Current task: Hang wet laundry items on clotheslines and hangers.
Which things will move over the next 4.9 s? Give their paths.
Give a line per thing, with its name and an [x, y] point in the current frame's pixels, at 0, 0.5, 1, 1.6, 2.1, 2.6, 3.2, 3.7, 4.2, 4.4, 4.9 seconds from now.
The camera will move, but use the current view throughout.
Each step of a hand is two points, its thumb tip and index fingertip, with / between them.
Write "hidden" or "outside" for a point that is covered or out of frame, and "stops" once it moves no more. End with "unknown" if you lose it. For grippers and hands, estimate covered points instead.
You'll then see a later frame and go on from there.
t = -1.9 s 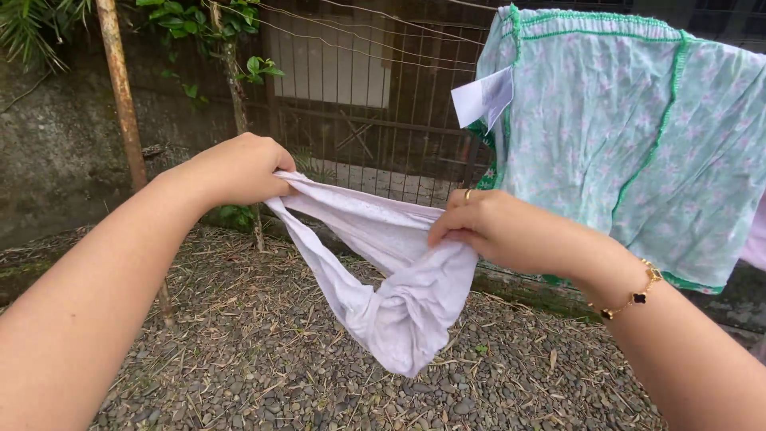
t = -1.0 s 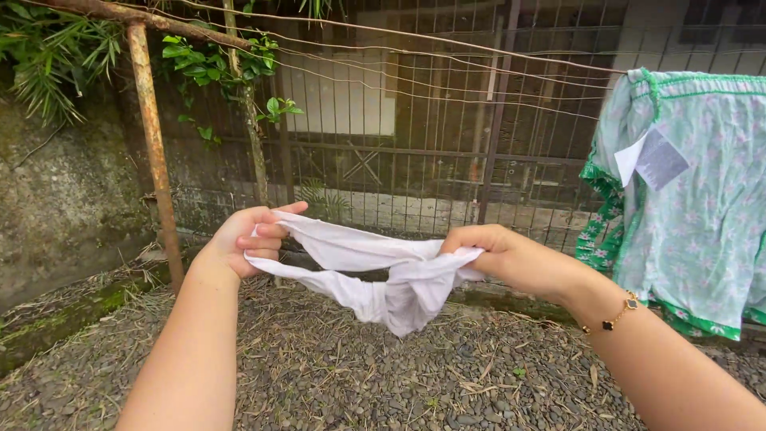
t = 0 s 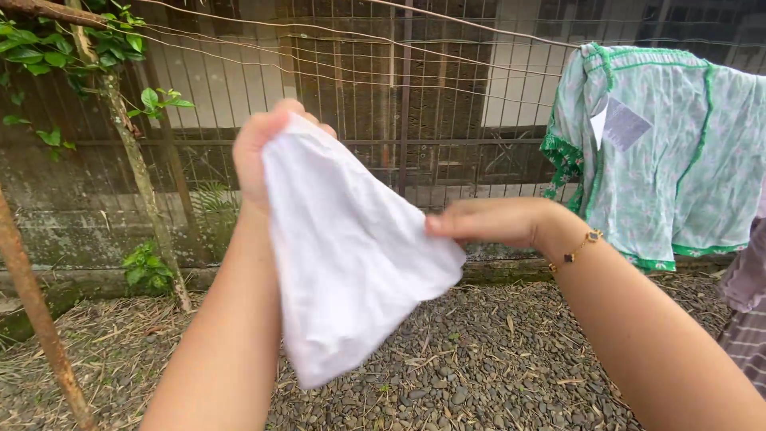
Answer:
white underwear with pale pink trim: [347, 257] [414, 199] [392, 178] [483, 256] [421, 171] [458, 82] [435, 151] [433, 101] hidden hidden hidden
left hand: [288, 116]/[278, 142] [275, 174]/[279, 186] [182, 83]/[194, 91] [397, 120]/[394, 68] outside unknown
right hand: [430, 201]/[426, 233] [589, 100]/[565, 97] [599, 142]/[621, 127] [501, 4]/outside [487, 155]/[480, 128] outside [496, 46]/[506, 86] [550, 114]/[557, 45] outside outside outside

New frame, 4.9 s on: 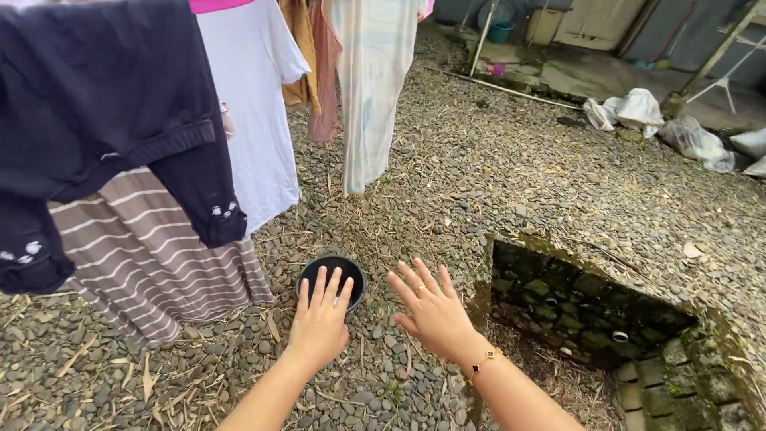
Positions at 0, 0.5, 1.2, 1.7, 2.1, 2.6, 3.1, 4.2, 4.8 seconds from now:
small plain white underwear: [339, 293] [339, 293] [339, 293] [354, 277] [352, 259] [298, 288] outside hidden hidden
left hand: [337, 326]/[347, 280] [361, 285]/[355, 258] [352, 284]/[339, 277] [350, 278]/[344, 283] [346, 266]/[341, 265] [284, 289]/[282, 279] outside unknown
right hand: [393, 319]/[390, 276] [400, 267]/[391, 251] [360, 273]/[349, 268] [352, 268]/[351, 264] [350, 226]/[351, 227] [290, 260]/[283, 264] outside unknown

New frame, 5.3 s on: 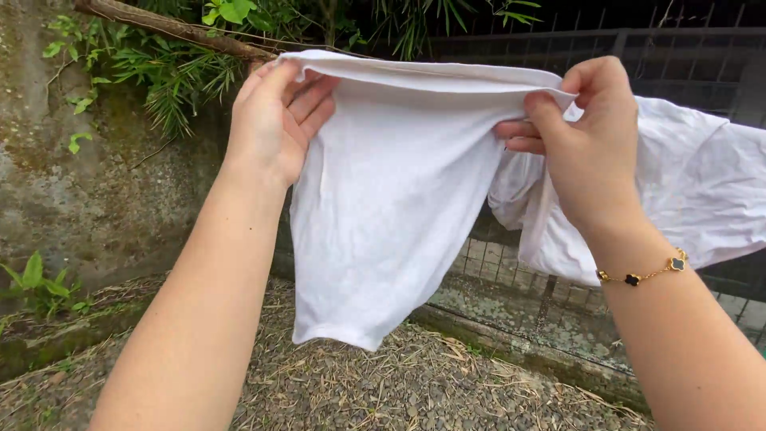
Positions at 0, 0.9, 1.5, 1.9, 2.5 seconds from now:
small plain white underwear: [389, 180] [428, 167] hidden hidden hidden
left hand: [289, 61]/[298, 63] [433, 92]/[421, 106] [661, 244]/[694, 161] unknown
right hand: [530, 99]/[561, 97] [471, 102]/[485, 117] [653, 195]/[690, 154] unknown

